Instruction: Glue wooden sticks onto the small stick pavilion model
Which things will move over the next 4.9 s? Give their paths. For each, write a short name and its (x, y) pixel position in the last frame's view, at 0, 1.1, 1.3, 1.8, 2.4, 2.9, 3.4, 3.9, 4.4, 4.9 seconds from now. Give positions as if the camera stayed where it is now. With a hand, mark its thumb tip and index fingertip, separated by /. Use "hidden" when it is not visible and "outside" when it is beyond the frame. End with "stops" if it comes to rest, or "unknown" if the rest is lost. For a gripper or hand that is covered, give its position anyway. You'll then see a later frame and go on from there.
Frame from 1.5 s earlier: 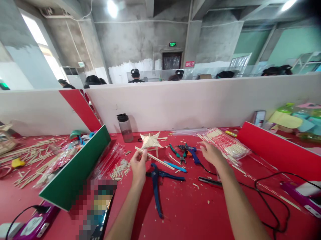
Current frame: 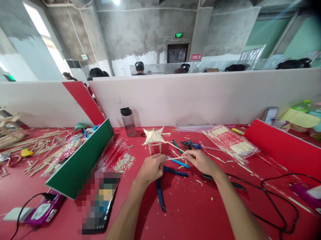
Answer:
long wooden stick: (173, 159) (172, 154) (171, 155) (169, 155) (168, 156) (165, 157) (161, 165) (157, 161) (163, 168) (164, 168)
long wooden stick: (176, 159) (185, 153) (184, 158) (180, 164) stops
left hand: (163, 161)/(168, 162) (165, 160)/(168, 162) (168, 158)/(167, 164) (166, 160)/(172, 152) (166, 160)/(171, 155) (166, 159)/(169, 158) (164, 156)/(164, 153) (156, 152)/(158, 152) (160, 151)/(158, 143) (163, 154)/(160, 140)
right hand: (183, 154)/(185, 162) (186, 154)/(181, 155) (183, 159)/(181, 159) (177, 161)/(174, 162) (175, 163)/(172, 163) (168, 165)/(164, 160) (161, 172)/(156, 170) (158, 170)/(156, 164) (159, 167)/(160, 171) (160, 168)/(161, 170)

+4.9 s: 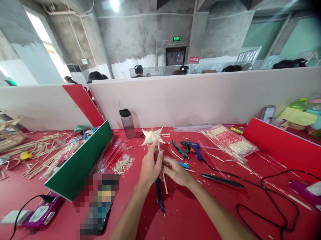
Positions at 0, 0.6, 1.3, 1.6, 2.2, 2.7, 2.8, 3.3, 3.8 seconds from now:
left hand: (161, 153)/(158, 140) (117, 186)/(120, 178) (102, 204)/(105, 187) (93, 205)/(96, 189) (100, 209)/(102, 190) (87, 216)/(96, 197) (87, 219)/(97, 199) (88, 216)/(95, 195) (92, 217)/(92, 195)

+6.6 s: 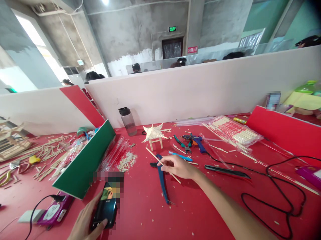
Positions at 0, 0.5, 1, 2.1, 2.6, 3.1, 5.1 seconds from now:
left hand: (104, 213)/(100, 192) (102, 212)/(100, 192) (103, 212)/(100, 192) (102, 203)/(101, 190) (99, 209)/(100, 190) (103, 203)/(101, 191) (96, 213)/(98, 190)
right hand: (160, 168)/(159, 168) (166, 163)/(166, 163) (167, 164)/(168, 161) (164, 170)/(163, 167) stops

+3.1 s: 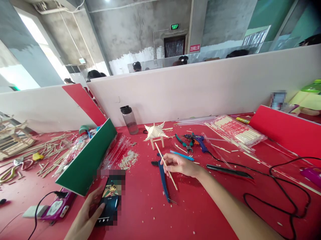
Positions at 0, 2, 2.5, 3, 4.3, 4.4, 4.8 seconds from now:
left hand: (105, 200)/(103, 188) (98, 210)/(100, 187) unknown

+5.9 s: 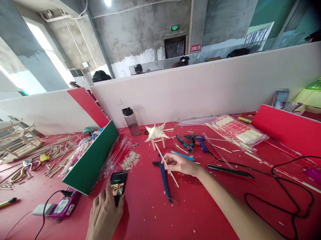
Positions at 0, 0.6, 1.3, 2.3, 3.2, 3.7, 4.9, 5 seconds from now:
long wooden stick: (167, 165) (187, 157) (173, 160) (163, 154) (162, 158) (165, 158) (172, 158) (172, 158)
left hand: (121, 194)/(113, 180) (149, 157)/(145, 151) (151, 144)/(153, 143) (150, 145)/(151, 143) (151, 146)/(152, 143) (151, 146)/(152, 143) (153, 150)/(153, 145) (151, 150)/(150, 143)
right hand: (165, 168)/(164, 164) (180, 157)/(177, 156) (169, 158)/(167, 149) (162, 147)/(160, 142) (161, 149)/(158, 148) (163, 149)/(159, 148) (165, 146)/(163, 146) (166, 145)/(164, 147)

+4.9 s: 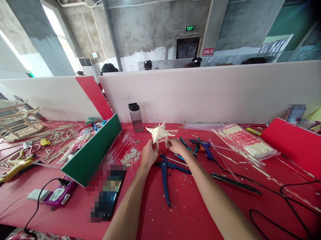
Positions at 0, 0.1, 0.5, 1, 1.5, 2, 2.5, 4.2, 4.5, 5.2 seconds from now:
small stick pavilion model: (160, 135) (159, 135) (159, 135) (159, 135) (159, 135) (159, 135) (158, 133) (156, 129) stops
left hand: (155, 149)/(156, 144) (153, 149)/(153, 142) (152, 147)/(153, 138) (151, 152)/(149, 141) (145, 166)/(137, 157) (153, 153)/(143, 140) unknown
right hand: (168, 147)/(166, 147) (169, 147)/(166, 147) (169, 144)/(167, 146) (169, 144)/(167, 146) (169, 145)/(167, 146) (170, 145)/(167, 145) (169, 146)/(165, 145) (169, 131)/(170, 128) unknown

